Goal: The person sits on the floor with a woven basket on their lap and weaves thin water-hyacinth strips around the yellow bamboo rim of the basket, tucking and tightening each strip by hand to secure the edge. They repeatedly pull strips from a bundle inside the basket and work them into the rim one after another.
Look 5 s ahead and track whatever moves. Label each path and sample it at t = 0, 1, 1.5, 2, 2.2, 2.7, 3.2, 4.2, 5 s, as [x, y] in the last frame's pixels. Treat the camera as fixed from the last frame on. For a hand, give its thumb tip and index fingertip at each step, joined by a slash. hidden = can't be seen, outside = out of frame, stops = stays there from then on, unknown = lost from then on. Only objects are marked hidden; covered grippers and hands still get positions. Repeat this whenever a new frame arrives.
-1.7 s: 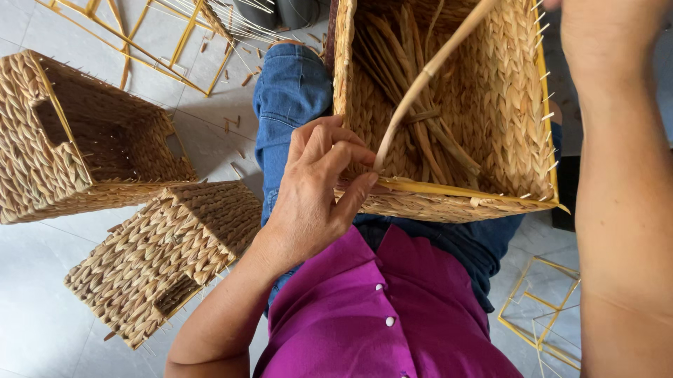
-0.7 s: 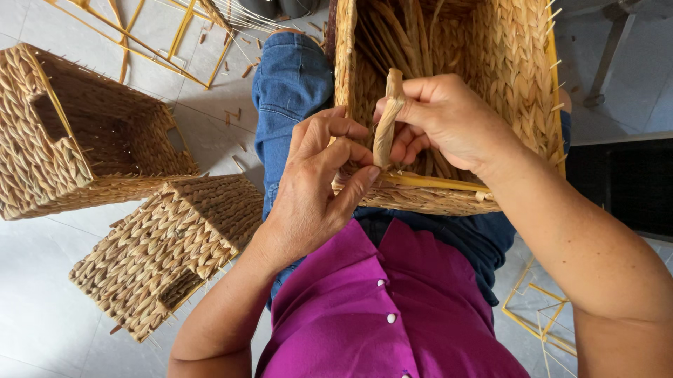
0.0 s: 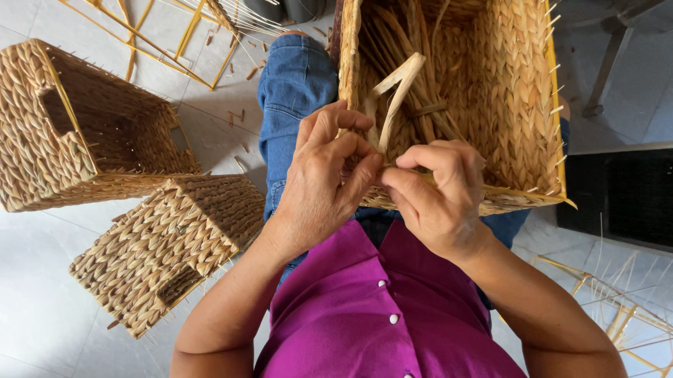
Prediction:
water-hyacinth strip: [402, 89] [410, 275] [452, 68] [434, 81] [418, 100] [409, 95] [448, 76] [421, 96] [402, 104]
left hand: [377, 162]/[368, 156] [381, 172]/[383, 160] [389, 179]/[385, 165] [396, 177]/[391, 164] [392, 178]/[385, 165] [386, 161]/[381, 155] [382, 188]/[379, 169] [376, 184]/[378, 161] [385, 176]/[379, 161]
right hand: [387, 183]/[387, 179] [460, 370]/[453, 354] outside [470, 47]/[466, 46] [405, 171]/[406, 157] [416, 155]/[417, 125] outside [417, 53]/[406, 79] [421, 162]/[428, 140]

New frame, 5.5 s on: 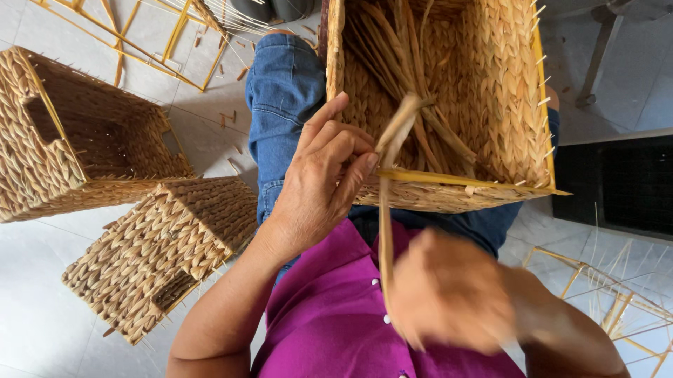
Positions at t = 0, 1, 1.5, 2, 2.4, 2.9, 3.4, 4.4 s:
water-hyacinth strip: [386, 205] [383, 265] [427, 59] [438, 75] [411, 100] [389, 114] [381, 117] [443, 287]
left hand: [375, 159]/[368, 156] [371, 176]/[387, 161] [376, 184]/[377, 155] [381, 187]/[375, 167] [376, 190]/[374, 162] [374, 189]/[369, 164] [378, 170]/[372, 160] [378, 164]/[369, 153]
right hand: [409, 331]/[401, 326] [398, 354]/[389, 334] outside outside [422, 45]/[401, 68] [393, 79]/[377, 102] [396, 178]/[400, 162] [396, 237]/[392, 223]

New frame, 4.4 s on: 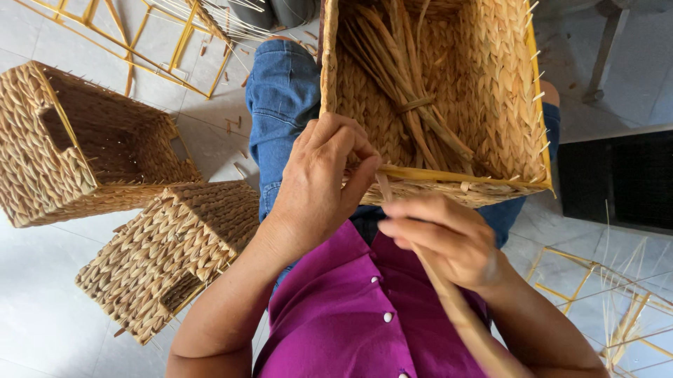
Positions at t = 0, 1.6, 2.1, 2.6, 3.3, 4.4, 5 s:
water-hyacinth strip: [442, 286] hidden [423, 98] [403, 110] [395, 100] [437, 275] [486, 291]
left hand: [374, 164]/[365, 153] [383, 163]/[384, 157] [383, 182]/[378, 166] [381, 180]/[373, 163] [369, 169]/[367, 161] [376, 155]/[367, 157] [378, 177]/[380, 168]

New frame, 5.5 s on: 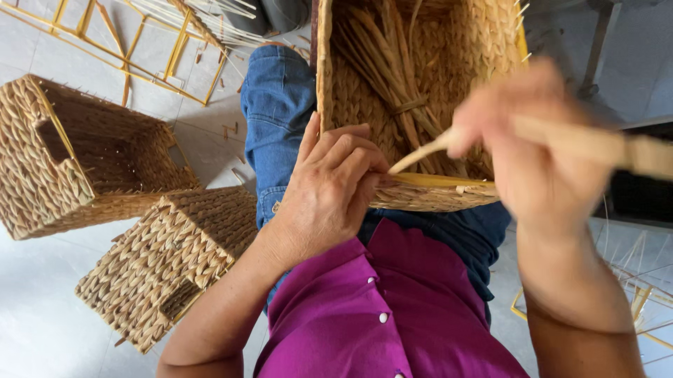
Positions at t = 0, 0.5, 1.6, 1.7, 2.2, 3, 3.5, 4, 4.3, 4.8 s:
water-hyacinth strip: [526, 128] [429, 77] [395, 114] [397, 111] [404, 108] [402, 113] [399, 111] [399, 125] [381, 230] [451, 273]
left hand: [376, 183]/[380, 169] [377, 186]/[376, 171] [371, 180]/[364, 164] [370, 181]/[364, 164] [372, 181]/[368, 164] [375, 187]/[371, 167] [379, 181]/[371, 166] [384, 170]/[373, 165] stops
right hand: [488, 128]/[476, 130] outside/[461, 15] [399, 88]/[384, 106] [399, 87]/[386, 105] [391, 121]/[383, 123] [383, 146]/[375, 137] [392, 155]/[381, 146] [398, 198]/[407, 181] [395, 268]/[398, 257] [420, 248]/[419, 237]

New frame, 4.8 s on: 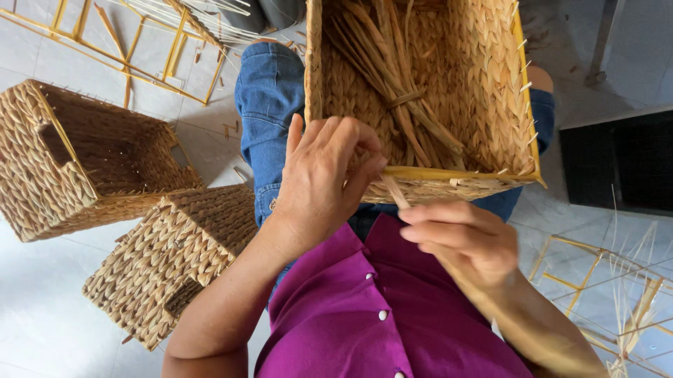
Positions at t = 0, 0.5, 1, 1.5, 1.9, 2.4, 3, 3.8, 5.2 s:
water-hyacinth strip: [452, 268] [535, 139] [437, 67] [406, 107] [394, 106] [399, 109] [403, 112] [398, 115] [489, 243]
left hand: [379, 163]/[370, 157] [376, 175]/[386, 165] [378, 180]/[376, 167] [375, 176]/[372, 155] [379, 182]/[375, 156] [379, 177]/[375, 160] [369, 178]/[368, 161] [387, 168]/[374, 162] [372, 179]/[393, 163]
right hand: [421, 244]/[419, 232] [511, 138]/[501, 139] [469, 1]/[452, 12] [400, 91]/[385, 110] [389, 99]/[376, 118] [378, 120]/[372, 130] [382, 135]/[374, 136] [397, 145]/[385, 129] [474, 247]/[453, 248]

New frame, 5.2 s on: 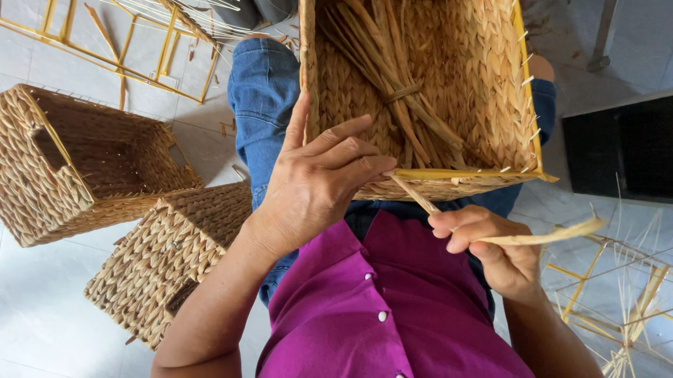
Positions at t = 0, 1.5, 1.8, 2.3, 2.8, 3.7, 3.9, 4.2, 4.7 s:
water-hyacinth strip: [489, 237] [470, 184] [464, 84] [424, 187] [430, 102] [476, 174] [452, 124] [440, 122] [423, 169]
woven basket with yellow rim: [420, 85] [414, 83] [413, 79] [414, 81] [412, 80] stops
left hand: [369, 175]/[390, 159] [374, 180]/[396, 162] [385, 178]/[407, 153] [382, 174]/[399, 157] [407, 174]/[417, 156] [395, 172]/[418, 152] [393, 178]/[426, 156] [413, 176]/[424, 158] [410, 178]/[413, 167]
right hand: [474, 242]/[453, 243] [497, 193]/[474, 198] [520, 163]/[476, 141] [444, 200]/[434, 202] [490, 180]/[461, 166] [492, 179]/[513, 171] [465, 114]/[482, 112] [459, 111]/[468, 99] [430, 197]/[425, 192]

